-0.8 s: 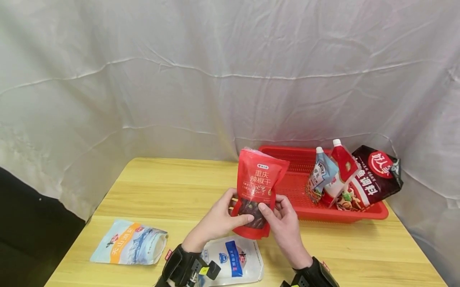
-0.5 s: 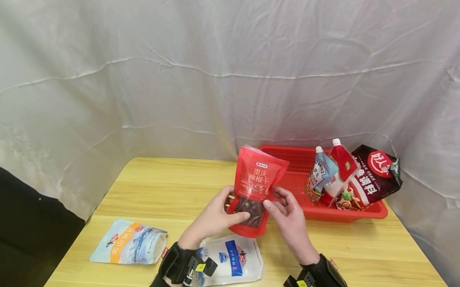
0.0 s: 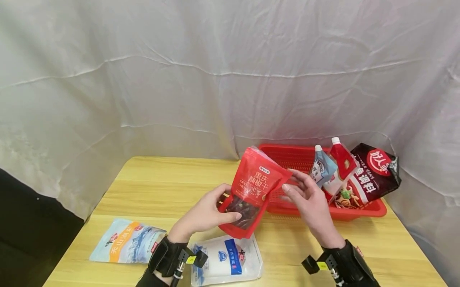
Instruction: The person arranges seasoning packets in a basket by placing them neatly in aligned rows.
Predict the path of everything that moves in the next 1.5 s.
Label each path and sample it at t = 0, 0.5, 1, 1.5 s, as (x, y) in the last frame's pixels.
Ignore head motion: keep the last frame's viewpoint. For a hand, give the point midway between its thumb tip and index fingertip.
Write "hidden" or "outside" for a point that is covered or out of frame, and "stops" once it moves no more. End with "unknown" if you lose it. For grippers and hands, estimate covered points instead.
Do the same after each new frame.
red dried chili pouch: (253, 192) (256, 204) (261, 207) (266, 203)
left hand: (241, 204) (242, 213) (247, 214) (251, 210)
right hand: (288, 179) (281, 182) (280, 192) (284, 185)

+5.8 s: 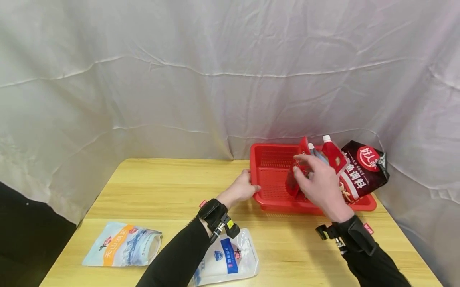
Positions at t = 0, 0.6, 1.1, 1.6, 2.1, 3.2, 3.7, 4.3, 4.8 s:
white and blue salt pouch: (224, 257) (224, 257) (224, 257) (224, 257) (224, 257) (223, 256) (223, 256) (223, 257) (221, 243)
left hand: (258, 180) (257, 180) (253, 184) (232, 181) (211, 204) (212, 252) (211, 255) (211, 255) (207, 241)
right hand: (295, 163) (271, 199) stops

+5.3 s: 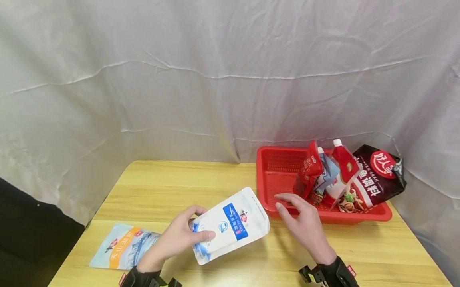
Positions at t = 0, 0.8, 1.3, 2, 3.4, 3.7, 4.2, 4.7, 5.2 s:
white and blue salt pouch: (229, 226) (244, 199) (248, 195) (253, 194) (258, 204) (261, 213) (265, 219) stops
left hand: (213, 224) (228, 200) (232, 195) (237, 198) (252, 210) (257, 218) (259, 223) (258, 224) (256, 220)
right hand: (277, 201) (268, 193) (259, 194) (264, 194) (276, 187) (281, 185) (275, 199) (274, 204) (272, 205)

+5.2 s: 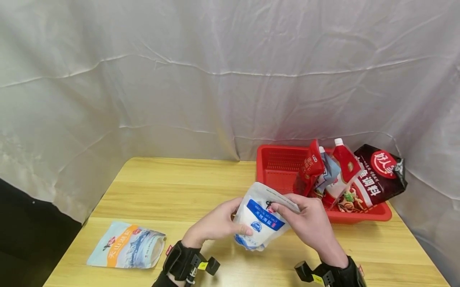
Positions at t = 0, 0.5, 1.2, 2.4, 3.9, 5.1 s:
white and blue salt pouch: (262, 217) (270, 205) (294, 163) (295, 167) (291, 173) (295, 171)
left hand: (256, 219) (253, 204) (254, 188) (263, 187) stops
right hand: (273, 205) (286, 190) (314, 153) (309, 151) (302, 158) (300, 173)

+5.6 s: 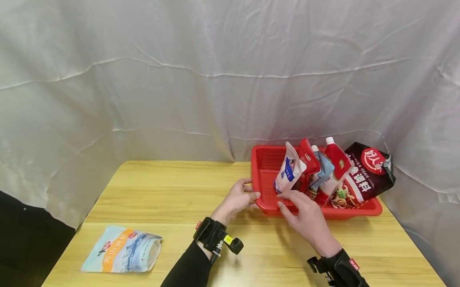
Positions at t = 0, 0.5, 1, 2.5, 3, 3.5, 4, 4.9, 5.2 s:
light blue and orange salt pouch: (121, 250) (121, 250) (121, 250) (121, 250) (121, 250) (127, 249) (128, 246) (145, 234) (158, 222)
left hand: (258, 187) (258, 187) (242, 181) (154, 220) (151, 237) (153, 250) (155, 244) (168, 213) (172, 199)

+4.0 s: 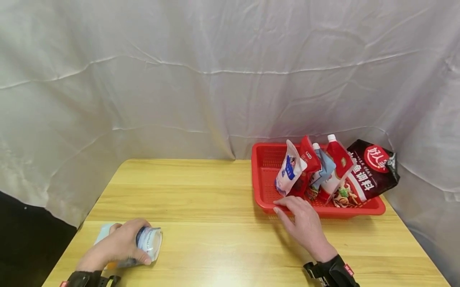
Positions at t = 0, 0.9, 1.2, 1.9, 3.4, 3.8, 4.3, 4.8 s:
light blue and orange salt pouch: (127, 246) (143, 234) (157, 222) (184, 210) (215, 207) (217, 205) (221, 205) (231, 201)
left hand: (154, 243) (168, 212) (171, 198) (188, 183) (208, 181) (209, 180) stops
right hand: (276, 206) (276, 206) (276, 206) (276, 206) (235, 203) (233, 207) (235, 208) (244, 203)

